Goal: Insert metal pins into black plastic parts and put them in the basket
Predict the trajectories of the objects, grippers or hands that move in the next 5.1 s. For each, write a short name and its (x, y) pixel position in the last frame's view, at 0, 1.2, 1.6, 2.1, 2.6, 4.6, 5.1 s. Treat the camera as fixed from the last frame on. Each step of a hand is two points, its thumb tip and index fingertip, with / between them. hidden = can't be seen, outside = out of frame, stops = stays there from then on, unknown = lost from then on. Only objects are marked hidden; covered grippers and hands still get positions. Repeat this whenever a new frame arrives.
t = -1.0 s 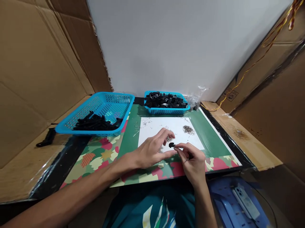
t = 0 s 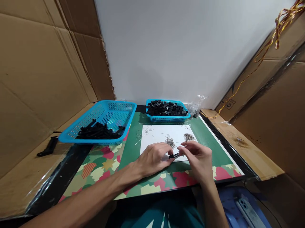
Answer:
black plastic part: (174, 155) (173, 158) (174, 155) (171, 99) hidden hidden hidden
thin metal rod tool: hidden (179, 145) (179, 156) (187, 151) (185, 151) (179, 140) (176, 142)
left hand: (172, 158)/(172, 157) (173, 159)/(171, 161) (173, 157)/(171, 156) (173, 98)/(171, 98) (180, 103)/(179, 100) (104, 125)/(98, 119) (110, 116)/(104, 111)
right hand: (179, 146)/(180, 146) (173, 149)/(175, 155) (182, 150)/(183, 153) (182, 154)/(181, 157) (180, 155)/(179, 158) (179, 141)/(177, 141) (179, 145)/(176, 146)

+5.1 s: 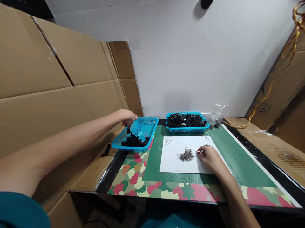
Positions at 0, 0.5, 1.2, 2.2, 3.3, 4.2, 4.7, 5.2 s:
black plastic part: hidden (178, 124) (188, 156) (188, 158) (192, 157) (194, 155) (196, 158) (198, 161)
thin metal rod tool: (197, 151) (205, 155) (205, 165) hidden hidden (202, 180) (201, 180) (201, 178)
left hand: (141, 127)/(138, 124) (178, 124)/(174, 124) (191, 147)/(198, 153) (198, 159)/(195, 163) (199, 163)/(201, 156) (195, 152)/(201, 156) (197, 156)/(203, 158) (198, 161)/(205, 164)
right hand: (200, 154)/(197, 155) (205, 157)/(207, 162) (201, 165)/(205, 160) (199, 168)/(201, 168) (201, 164)/(202, 166) (198, 167)/(197, 167) (196, 168)/(194, 168) (196, 169)/(194, 170)

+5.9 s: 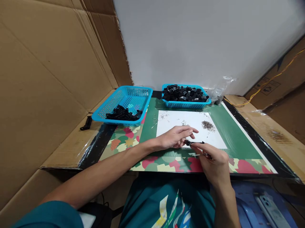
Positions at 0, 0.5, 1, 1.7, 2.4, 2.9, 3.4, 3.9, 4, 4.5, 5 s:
black plastic part: (193, 143) (195, 145) (198, 145) (193, 142) (193, 142) (194, 132) (190, 127) (196, 129) (196, 129) (188, 132) (191, 137)
thin metal rod tool: (199, 155) (202, 153) (211, 145) (197, 146) (203, 132) (215, 134) (214, 131) hidden hidden hidden hidden
left hand: (195, 132)/(200, 134) (193, 147)/(192, 143) (191, 144)/(192, 141) (191, 146)/(193, 142) (191, 145)/(191, 144) (191, 134)/(189, 131) (189, 131)/(189, 127) (193, 137)/(198, 136) (194, 137)/(198, 137) (200, 135)/(196, 138) (199, 139)/(195, 140)
right hand: (198, 147)/(192, 147) (200, 146)/(196, 147) (207, 142)/(203, 139) (195, 134)/(199, 140) (194, 135)/(197, 141) (215, 132)/(212, 134) (208, 132)/(209, 133) (207, 133)/(207, 135) (204, 134)/(204, 136) (196, 134)/(195, 134) (198, 138)/(196, 138)

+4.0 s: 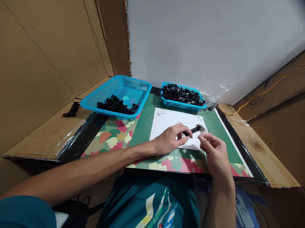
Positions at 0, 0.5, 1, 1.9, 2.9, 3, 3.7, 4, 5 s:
black plastic part: (192, 131) (185, 133) (187, 138) (190, 144) stops
left hand: (189, 138)/(193, 139) (197, 137)/(191, 139) (197, 141)/(191, 142) (192, 149)/(194, 144) (192, 149)/(196, 145) (193, 148)/(196, 145) (190, 149)/(195, 144) (191, 149)/(195, 144) (191, 149)/(195, 147)
right hand: (199, 136)/(198, 139) (193, 136)/(190, 136) (193, 140)/(191, 140) (198, 143)/(197, 147) (196, 142)/(196, 146) (196, 142)/(196, 146) (198, 143)/(197, 147) (208, 139)/(203, 141) (202, 135)/(203, 143)

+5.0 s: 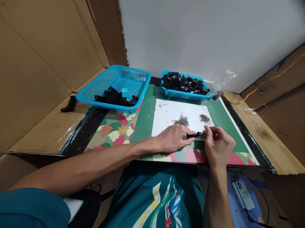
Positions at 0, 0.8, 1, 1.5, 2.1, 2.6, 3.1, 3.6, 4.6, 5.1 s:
black plastic part: (193, 135) (174, 103) (173, 102) (180, 107) (188, 119) (189, 120) (187, 107) (188, 66) hidden hidden
left hand: (194, 140)/(198, 138) (181, 105)/(182, 106) (178, 104)/(179, 106) (183, 111)/(185, 113) (191, 126)/(191, 127) (192, 125)/(192, 127) (185, 114)/(184, 104) (192, 67)/(190, 70) (173, 65)/(171, 63) (116, 90)/(115, 89)
right hand: (206, 125)/(206, 133) (195, 120)/(193, 125) (189, 124)/(189, 128) (191, 123)/(191, 126) (192, 128)/(193, 131) (193, 127)/(193, 130) (189, 131)/(188, 134) (192, 134)/(189, 137) (200, 133)/(195, 136) (197, 137)/(194, 139)

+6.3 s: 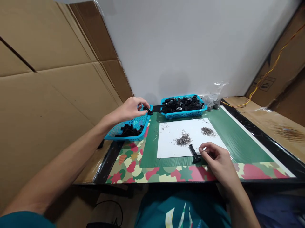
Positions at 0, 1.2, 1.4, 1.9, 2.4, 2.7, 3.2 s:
black plastic part: (148, 111) (191, 138) (194, 138) (198, 140) (198, 142) (198, 144) (200, 146)
left hand: (148, 112)/(150, 110) (193, 138)/(199, 135) (195, 142)/(202, 141) (197, 144)/(201, 143) (196, 146)/(200, 143) (196, 146)/(200, 144) (195, 140)/(202, 146)
right hand: (200, 149)/(200, 152) (204, 148)/(204, 149) (203, 151)/(201, 149) (199, 152)/(195, 153) (198, 152)/(195, 155) (197, 152)/(194, 155) (196, 152)/(192, 150)

